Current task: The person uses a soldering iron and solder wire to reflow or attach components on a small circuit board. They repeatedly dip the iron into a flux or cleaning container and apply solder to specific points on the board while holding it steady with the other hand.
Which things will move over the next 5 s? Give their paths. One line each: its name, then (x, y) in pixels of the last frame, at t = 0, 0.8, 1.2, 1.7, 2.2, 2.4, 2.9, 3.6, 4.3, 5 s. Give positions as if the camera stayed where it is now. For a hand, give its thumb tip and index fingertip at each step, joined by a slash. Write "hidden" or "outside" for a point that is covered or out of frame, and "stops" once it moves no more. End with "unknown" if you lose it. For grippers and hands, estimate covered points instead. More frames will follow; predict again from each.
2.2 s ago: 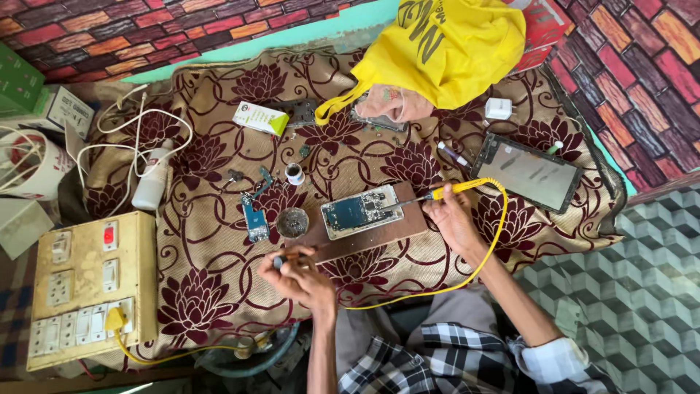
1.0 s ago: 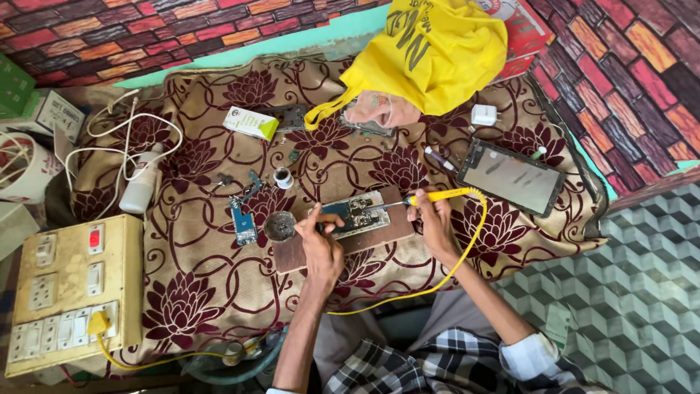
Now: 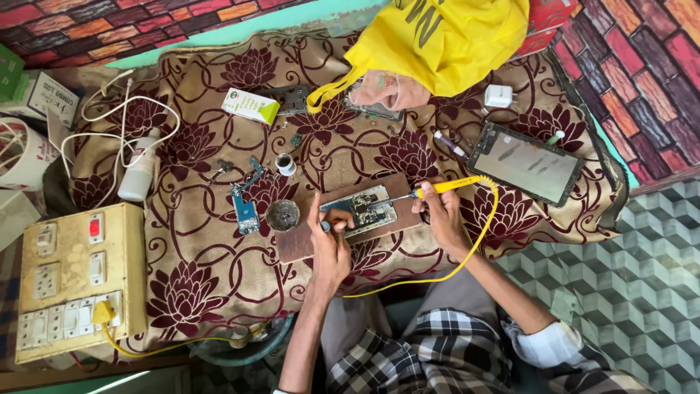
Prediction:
yellow soldering iron: (427, 192) (430, 195) (428, 189) (431, 179) (445, 167) (436, 168) (384, 173) (296, 197) (309, 205) (308, 203)
small blue-capped screwdriver: (327, 225) (318, 222) (316, 221) (322, 219) (325, 219) (332, 222) (343, 229) (352, 228) (360, 226) (365, 224)
left hand: (335, 223)/(316, 194) (328, 218)/(320, 203) (327, 218)/(318, 205) (333, 217)/(326, 204) (333, 217)/(327, 205) (339, 222)/(334, 209) (348, 226)/(345, 211) (356, 233)/(356, 222) (360, 235)/(359, 228) (362, 235)/(359, 228)
right hand: (427, 185)/(418, 193) (434, 189)/(422, 191) (429, 188)/(425, 189) (437, 172)/(434, 170) (482, 161)/(462, 186) (470, 160)/(450, 185) (388, 168)/(378, 164) (292, 209)/(289, 197) (307, 218)/(313, 205) (300, 215)/(305, 203)

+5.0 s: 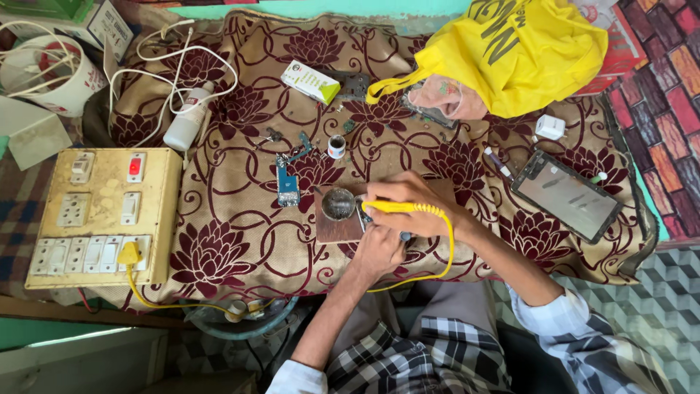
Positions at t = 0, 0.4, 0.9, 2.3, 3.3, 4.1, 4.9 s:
yellow soldering iron: (377, 206) (382, 212) (388, 205) (490, 215) (485, 216) (480, 228) (470, 215)
small blue-capped screwdriver: (402, 235) (402, 236) (402, 237) (378, 234) (378, 234) (371, 233) (377, 237)
left hand: (397, 245)/(396, 238) (401, 243)/(405, 223) (400, 243)/(404, 228) (387, 227)/(398, 221) (391, 226)/(400, 213) (383, 231)/(389, 218) (389, 229)/(399, 217)
right hand: (368, 216)/(374, 205) (371, 222)/(378, 212) (377, 210)/(385, 203) (509, 216)/(496, 208) (493, 218)/(482, 209) (489, 224)/(480, 224) (469, 207)/(464, 209)

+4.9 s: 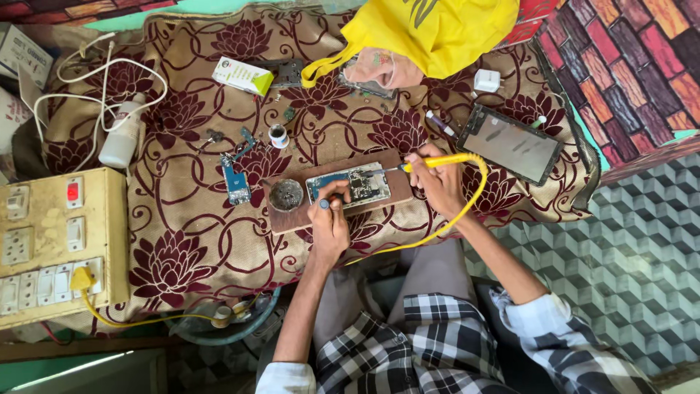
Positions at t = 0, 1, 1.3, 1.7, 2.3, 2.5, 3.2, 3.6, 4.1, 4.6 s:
yellow soldering iron: (417, 166) (411, 162) (419, 162) (435, 171) (431, 181) (431, 186) (426, 188) (424, 186) stops
right hand: (414, 159)/(411, 162) (416, 151)/(408, 165) (423, 152)/(416, 163) (448, 165)/(431, 170) (441, 174)/(428, 177) (440, 175)/(431, 180) (433, 178)/(424, 184) (430, 172)/(423, 181) stops

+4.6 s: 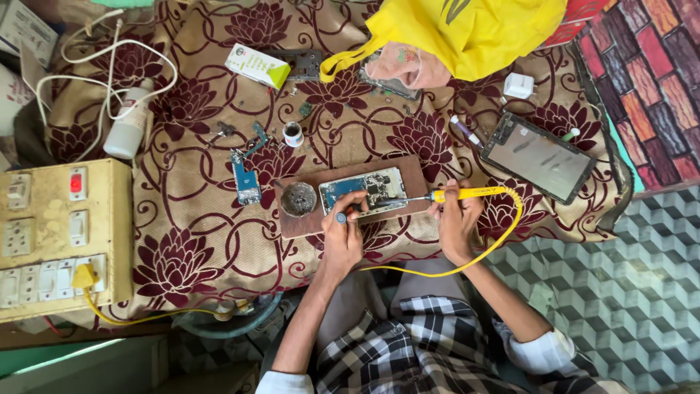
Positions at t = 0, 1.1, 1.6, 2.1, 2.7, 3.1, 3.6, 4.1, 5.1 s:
yellow soldering iron: (442, 196) (446, 194) (441, 190) (438, 193) (439, 196) (444, 192) (439, 194) (429, 186) (394, 154)
right hand: (449, 182)/(440, 194) (454, 181)/(446, 189) (445, 176)/(443, 190) (442, 184)/(437, 193) (442, 183)/(437, 191) (453, 181)/(445, 188) (447, 180)/(440, 191) (433, 171)/(428, 185) (390, 140)/(396, 155)

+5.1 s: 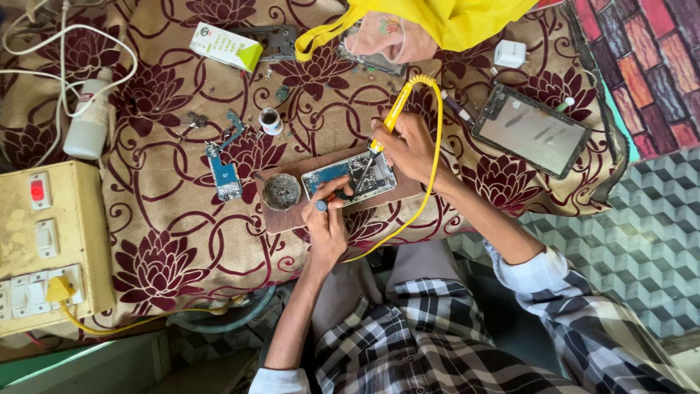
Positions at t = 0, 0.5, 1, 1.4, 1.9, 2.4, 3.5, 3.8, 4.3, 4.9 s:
yellow soldering iron: (380, 141) (433, 149) (450, 167) stops
small blue-capped screwdriver: (324, 204) (320, 204) (316, 207) (352, 224) (350, 216) (347, 213) (366, 227) (366, 217) (357, 212) (356, 208)
opened phone with blue circuit board: (349, 180) (349, 180) (349, 180) (352, 187) (351, 185) (354, 186) (366, 194) (366, 188) (358, 183) (358, 189)
left hand: (334, 192)/(344, 179) (331, 196)/(340, 181) (324, 207)/(334, 192) (355, 229)/(350, 212) (345, 217)/(348, 207) (346, 216)/(348, 207) (350, 228)/(360, 215) (356, 222)/(358, 209) (357, 216)/(353, 196) (348, 217)/(347, 197)
right hand: (374, 126)/(381, 142) (437, 133)/(433, 147) (469, 156)/(450, 163) (466, 153)/(453, 160) (463, 157)/(452, 163) (458, 156)/(449, 165) (464, 155)/(451, 162) (465, 151)/(453, 154) (463, 155)/(457, 152) (462, 154)/(452, 158)

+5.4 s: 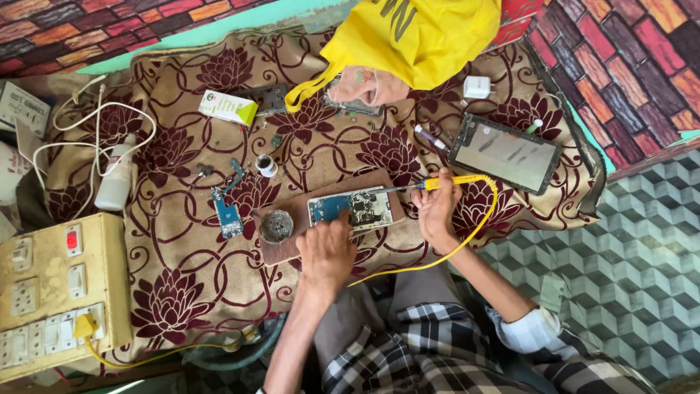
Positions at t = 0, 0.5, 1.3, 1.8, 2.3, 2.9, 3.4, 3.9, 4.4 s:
small blue-capped screwdriver: (343, 229) (339, 230) (357, 233) (347, 229) (350, 230) (349, 220) (323, 217) (312, 209) hidden
left hand: (341, 234)/(344, 213) (348, 233)/(337, 231) (350, 236)/(351, 229) (343, 237)/(339, 217) (353, 230)/(348, 228) (348, 237)/(342, 214) (348, 216)/(344, 219) (333, 207)/(334, 202) (329, 226)/(333, 221)

